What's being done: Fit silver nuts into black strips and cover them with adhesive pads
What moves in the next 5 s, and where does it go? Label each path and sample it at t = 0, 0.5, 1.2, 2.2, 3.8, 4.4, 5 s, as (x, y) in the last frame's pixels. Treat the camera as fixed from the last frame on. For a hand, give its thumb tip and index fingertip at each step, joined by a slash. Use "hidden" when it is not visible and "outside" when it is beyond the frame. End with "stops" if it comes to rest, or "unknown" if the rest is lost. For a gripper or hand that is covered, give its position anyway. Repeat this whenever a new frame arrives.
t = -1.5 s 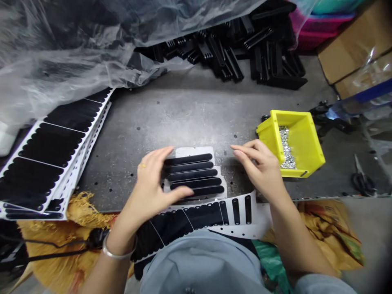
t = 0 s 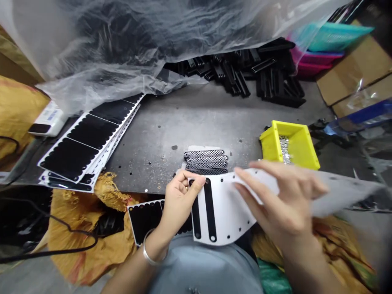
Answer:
nearly empty white backing sheet: (245, 200) (211, 225) (208, 228) (233, 247) hidden hidden hidden
black adhesive pad: (210, 210) (207, 192) (203, 182) (199, 180) stops
black adhesive pad: (196, 212) (175, 197) (161, 223) (219, 211) (233, 192) (193, 173) (196, 173)
left hand: (204, 178)/(200, 183) (186, 190)/(185, 192) (183, 181)/(184, 185) (226, 214)/(228, 185) (226, 235)/(223, 192) (179, 177)/(183, 173) (186, 172)/(186, 175)
right hand: (238, 189)/(232, 171) (222, 202)/(217, 192) (193, 183)/(188, 182) (238, 211)/(239, 222) (269, 219)/(266, 217) (201, 179)/(194, 177) (202, 178)/(194, 175)

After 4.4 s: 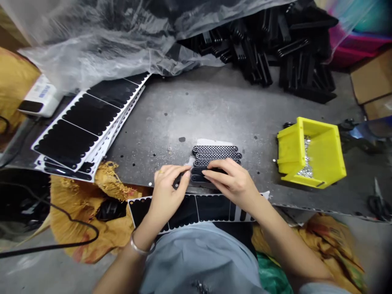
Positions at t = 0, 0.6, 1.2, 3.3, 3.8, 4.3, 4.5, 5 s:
black adhesive pad: (202, 171) (206, 172) (218, 169) (210, 171) stops
black adhesive pad: hidden hidden hidden (223, 167) (223, 171) (215, 167) (206, 165) (208, 164)
left hand: (186, 174)/(190, 169) (193, 169)/(193, 172) (192, 170)/(192, 172) unknown
right hand: (211, 178)/(203, 175) (213, 177)/(203, 174) (253, 175)/(246, 169) (220, 170)/(215, 153) (218, 173)/(213, 159) (210, 170)/(202, 167) (204, 168)/(197, 167) (218, 168)/(211, 162)

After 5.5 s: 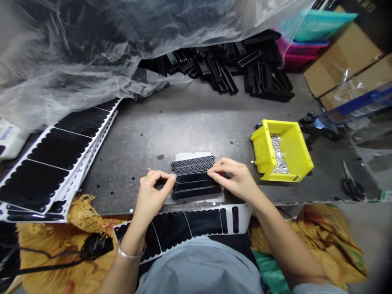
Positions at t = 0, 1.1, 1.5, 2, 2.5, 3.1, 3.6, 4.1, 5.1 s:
sheet of black adhesive pads: (186, 226) (186, 226) (186, 226) (186, 226) (200, 223) (186, 229) stops
black adhesive pad: hidden (249, 186) (192, 172) (195, 170) (193, 171) (193, 171) (193, 171) (193, 171) hidden
black adhesive pad: hidden hidden hidden hidden hidden (197, 171) (177, 164) (189, 163) hidden
left hand: (174, 177)/(173, 182) (205, 209)/(211, 207) (171, 172)/(175, 175) (175, 170)/(174, 176) (197, 205)/(201, 206) (177, 185)/(182, 179) (171, 164)/(174, 165) (171, 162)/(172, 164) unknown
right hand: (212, 174)/(207, 174) (242, 188)/(238, 175) (184, 174)/(182, 175) (211, 167)/(207, 166) (229, 204)/(222, 198) (198, 172)/(187, 162) (180, 169)/(177, 170) (206, 162)/(201, 163) (219, 184)/(208, 173)

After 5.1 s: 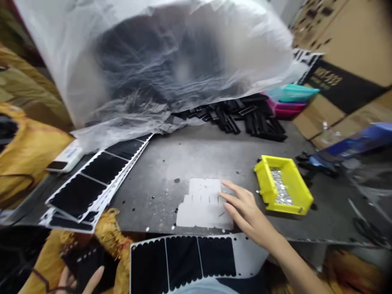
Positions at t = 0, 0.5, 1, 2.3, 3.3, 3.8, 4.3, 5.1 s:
bunch of black plastic strips: hidden (223, 115) (199, 153) (209, 200) (211, 200) (214, 199) (218, 201) (217, 195)
right hand: (230, 208)/(220, 197) (213, 122)/(222, 112) (198, 166)/(197, 146) (231, 217)/(224, 205) (220, 203)/(220, 208) (229, 199)/(226, 197) (228, 199)/(227, 202) (228, 184)/(221, 177)

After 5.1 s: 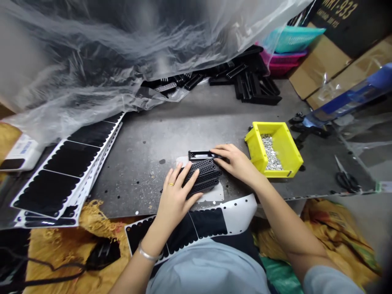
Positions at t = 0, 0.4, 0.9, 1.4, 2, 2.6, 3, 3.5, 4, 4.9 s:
bunch of black plastic strips: (203, 171) (203, 171) (197, 173) (198, 174) (197, 172) (199, 174) (194, 173) stops
left hand: (198, 191)/(200, 169) (200, 193)/(201, 171) (187, 192)/(186, 177) (203, 196)/(186, 158) (202, 196)/(182, 155) (202, 195)/(189, 157) (185, 182)/(189, 172) (181, 170)/(183, 169) (171, 171)/(174, 166) (181, 176)/(190, 166)
right hand: (215, 158)/(208, 151) (213, 154)/(208, 154) (225, 164)/(219, 160) (252, 158)/(249, 162) (263, 159)/(258, 157) (220, 160)/(213, 160) (199, 175)/(195, 171) (248, 161)/(243, 154) (210, 162)/(207, 160) (213, 173)/(207, 167)

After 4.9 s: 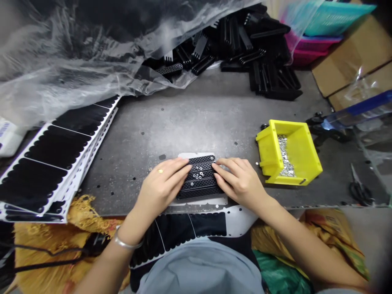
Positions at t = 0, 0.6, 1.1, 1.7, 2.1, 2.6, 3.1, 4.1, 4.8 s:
left hand: (183, 177)/(193, 167) (188, 171)/(194, 166) (177, 172)/(177, 170) (168, 183)/(176, 176) (169, 182)/(175, 174) (168, 182)/(176, 175) (193, 182)/(197, 178) (178, 181)/(179, 182) (185, 194)/(186, 183)
right hand: (219, 176)/(212, 168) (218, 170)/(217, 170) (221, 185)/(220, 176) (216, 182)/(214, 177) (214, 186)/(209, 181) (225, 186)/(217, 182) (227, 183)/(222, 181) (221, 183)/(218, 182) (230, 201)/(222, 193)

